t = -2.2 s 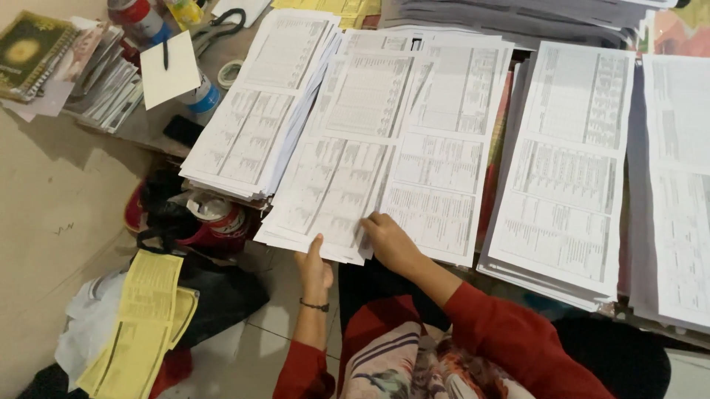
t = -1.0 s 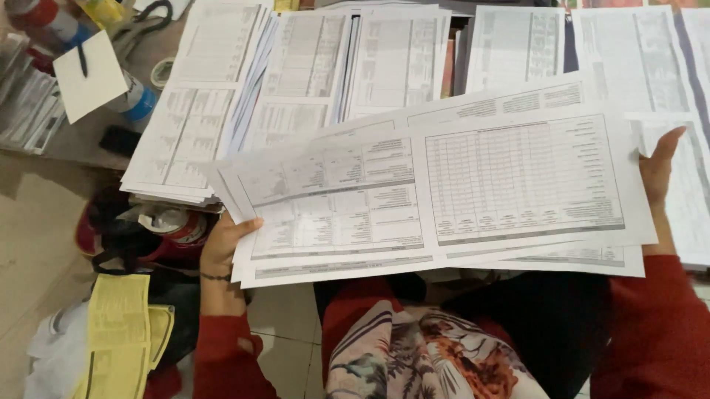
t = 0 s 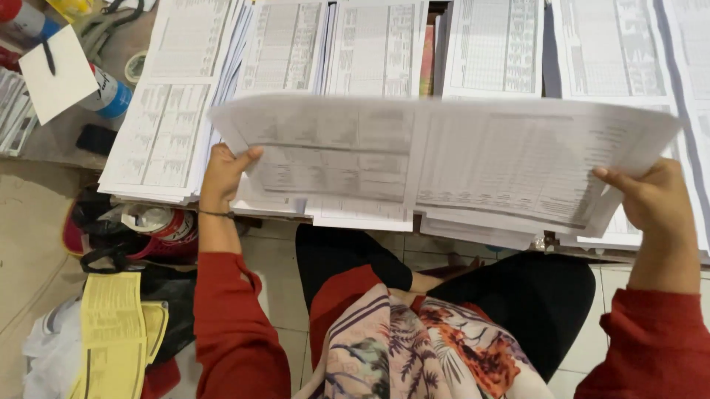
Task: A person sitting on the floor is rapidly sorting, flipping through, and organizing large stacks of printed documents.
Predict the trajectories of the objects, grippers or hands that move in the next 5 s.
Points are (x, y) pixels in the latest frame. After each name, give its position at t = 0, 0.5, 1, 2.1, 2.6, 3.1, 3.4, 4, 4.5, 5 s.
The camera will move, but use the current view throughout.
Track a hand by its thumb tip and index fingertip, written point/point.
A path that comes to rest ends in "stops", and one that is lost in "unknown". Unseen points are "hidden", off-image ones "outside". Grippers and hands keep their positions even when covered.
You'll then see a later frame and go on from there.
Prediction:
set of long printed sheets: (422, 157) (406, 189) (406, 179) (306, 127) (165, 128) (174, 118) (182, 103) (196, 83) stops
set of long printed sheets: hidden hidden hidden hidden hidden hidden hidden outside outside (672, 97)
left hand: (259, 149)/(259, 142) (284, 173)/(280, 175) (274, 166)/(276, 154) (200, 227)/(202, 217) (144, 189)/(143, 181) (160, 184)/(155, 176) (149, 185)/(143, 186) (391, 163)/(398, 152) (594, 239)/(603, 208) (585, 229)/(588, 230)
right hand: (605, 169)/(605, 161) (542, 184)/(550, 186) (568, 173)/(569, 169) (523, 176)/(514, 178) (510, 187)/(505, 183) (508, 188)/(504, 184) (505, 192)/(501, 186) (639, 196)/(646, 179) outside (623, 208)/(616, 200)

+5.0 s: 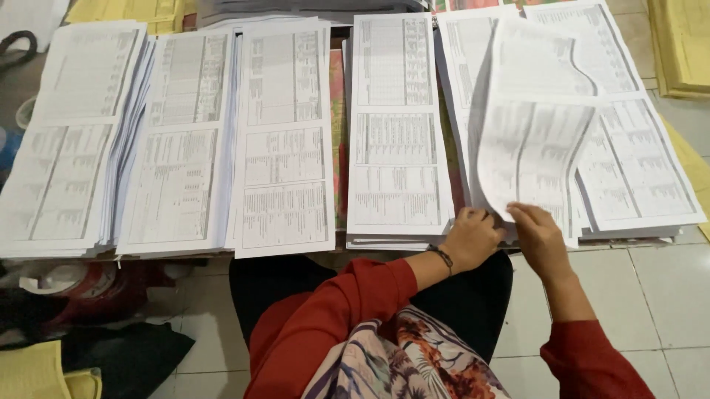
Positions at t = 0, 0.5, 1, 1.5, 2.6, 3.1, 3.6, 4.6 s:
set of long printed sheets: (535, 116) (482, 107) (489, 88) (402, 131) (309, 144) (376, 115) (302, 68) (244, 164)
left hand: (493, 235)/(495, 235) (501, 216)/(511, 207) (371, 232)/(371, 215) (360, 213)/(358, 190) (228, 246)/(205, 216) (188, 221)/(185, 216) (296, 243)/(299, 236) (259, 271)/(247, 258)
right hand: (518, 213)/(511, 207) (515, 220)/(509, 214) (504, 155)/(499, 161) (433, 190)/(428, 186) (336, 183)/(328, 174) (437, 115)/(444, 92) (320, 85)/(316, 85) (279, 249)/(261, 242)

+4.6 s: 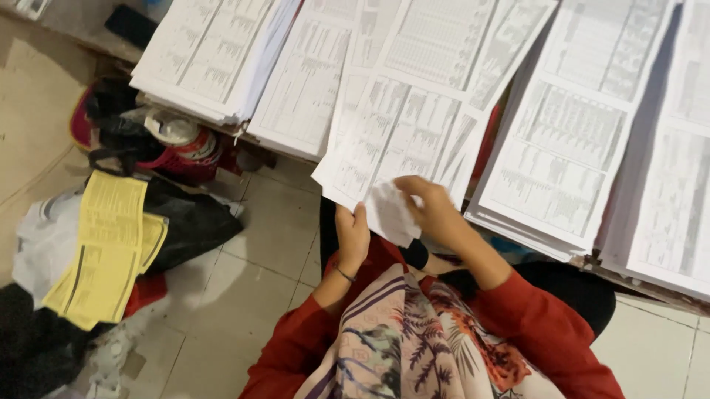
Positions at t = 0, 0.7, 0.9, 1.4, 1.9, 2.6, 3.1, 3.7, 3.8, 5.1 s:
set of long printed sheets: (416, 94) (417, 118) (414, 163) (464, 100) (462, 112) (442, 159) (443, 165) (480, 136) (478, 137) (227, 34)
left hand: (362, 207)/(353, 189) (258, 187)/(251, 188) (246, 186)/(255, 181) (243, 86)/(235, 84) (290, 86)/(293, 83) (307, 121)/(305, 112) (307, 130)/(307, 116) (306, 124)/(311, 111) (310, 125)/(316, 114) (200, 93)/(199, 82)
right hand: (409, 195)/(395, 181) (570, 126)/(547, 124) (654, 125)/(598, 125) (705, 174)/(702, 170) (641, 183)/(650, 171) (602, 180)/(610, 178) (587, 182)/(595, 185) (618, 169)/(610, 149) (613, 170)/(604, 151) (580, 194)/(576, 188)

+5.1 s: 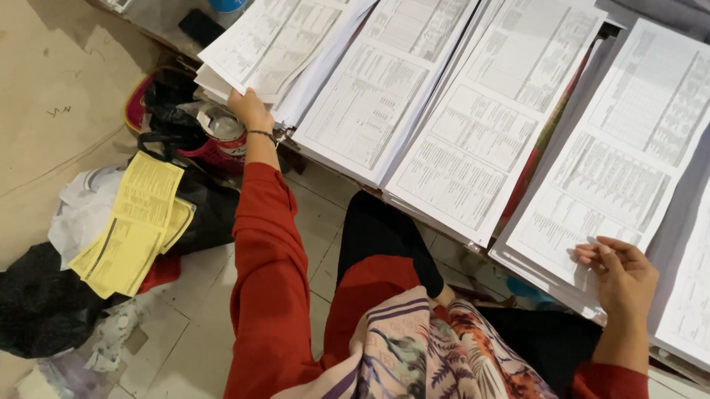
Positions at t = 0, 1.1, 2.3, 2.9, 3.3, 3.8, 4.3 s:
set of long printed sheets: (283, 39) hidden (309, 11) stops
set of long printed sheets: hidden outside outside (634, 172) (699, 135) (534, 114) (559, 114)
left hand: (250, 91)/(251, 80) (603, 237)/(625, 234) (529, 265)/(550, 242) (532, 229)/(545, 204) (426, 221)/(432, 199) (441, 189)/(446, 188) (360, 186)/(360, 165)
right hand: (606, 245)/(602, 239) outside outside (626, 263)/(634, 254) (636, 186)/(634, 164) (450, 213)/(460, 198) (571, 168)/(572, 183)

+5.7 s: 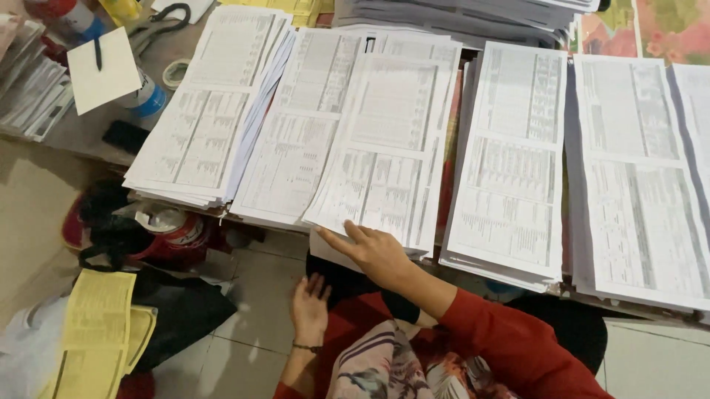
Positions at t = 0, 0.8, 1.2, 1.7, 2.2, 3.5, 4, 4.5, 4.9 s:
set of long printed sheets: (383, 153) (369, 155) (368, 170) (359, 172) (420, 197) (416, 212) (419, 187) (393, 191) (200, 146)
left hand: (303, 282)/(298, 271) (325, 260)/(329, 251) (326, 260)/(317, 249) (242, 259)/(239, 241) (254, 203)/(259, 192) (296, 193)/(291, 189) (277, 185)/(273, 163) (253, 202)/(259, 194) (157, 197)/(159, 191)
right hand: (357, 242)/(320, 224) (346, 242)/(342, 233) (386, 255)/(379, 240) (503, 170)/(479, 169) (593, 188)/(594, 189) (550, 205)/(559, 209) (581, 214)/(573, 207) (596, 193)/(577, 192) (527, 227)/(516, 222)

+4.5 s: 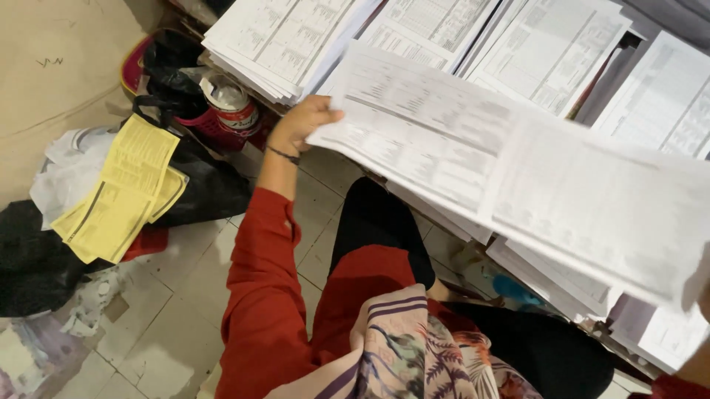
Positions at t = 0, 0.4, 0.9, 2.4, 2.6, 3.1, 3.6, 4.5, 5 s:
set of long printed sheets: (499, 166) (302, 28) (295, 15) hidden hidden (315, 37) stops
set of long printed sheets: hidden hidden hidden outside outside outside (657, 194) (564, 140) (629, 148)
left hand: (337, 115)/(344, 108) (241, 68)/(245, 62) (250, 60)/(254, 52) (663, 336)/(670, 329) (678, 330)/(687, 331) (537, 260)/(554, 240) (547, 228)/(563, 190) (467, 188)/(469, 170) (379, 148)/(389, 137)
right hand: (704, 258)/(681, 248) (610, 261)/(600, 250) (618, 269)/(614, 260) outside outside outside (642, 256)/(641, 265) (482, 206)/(486, 203) (694, 183)/(696, 184)

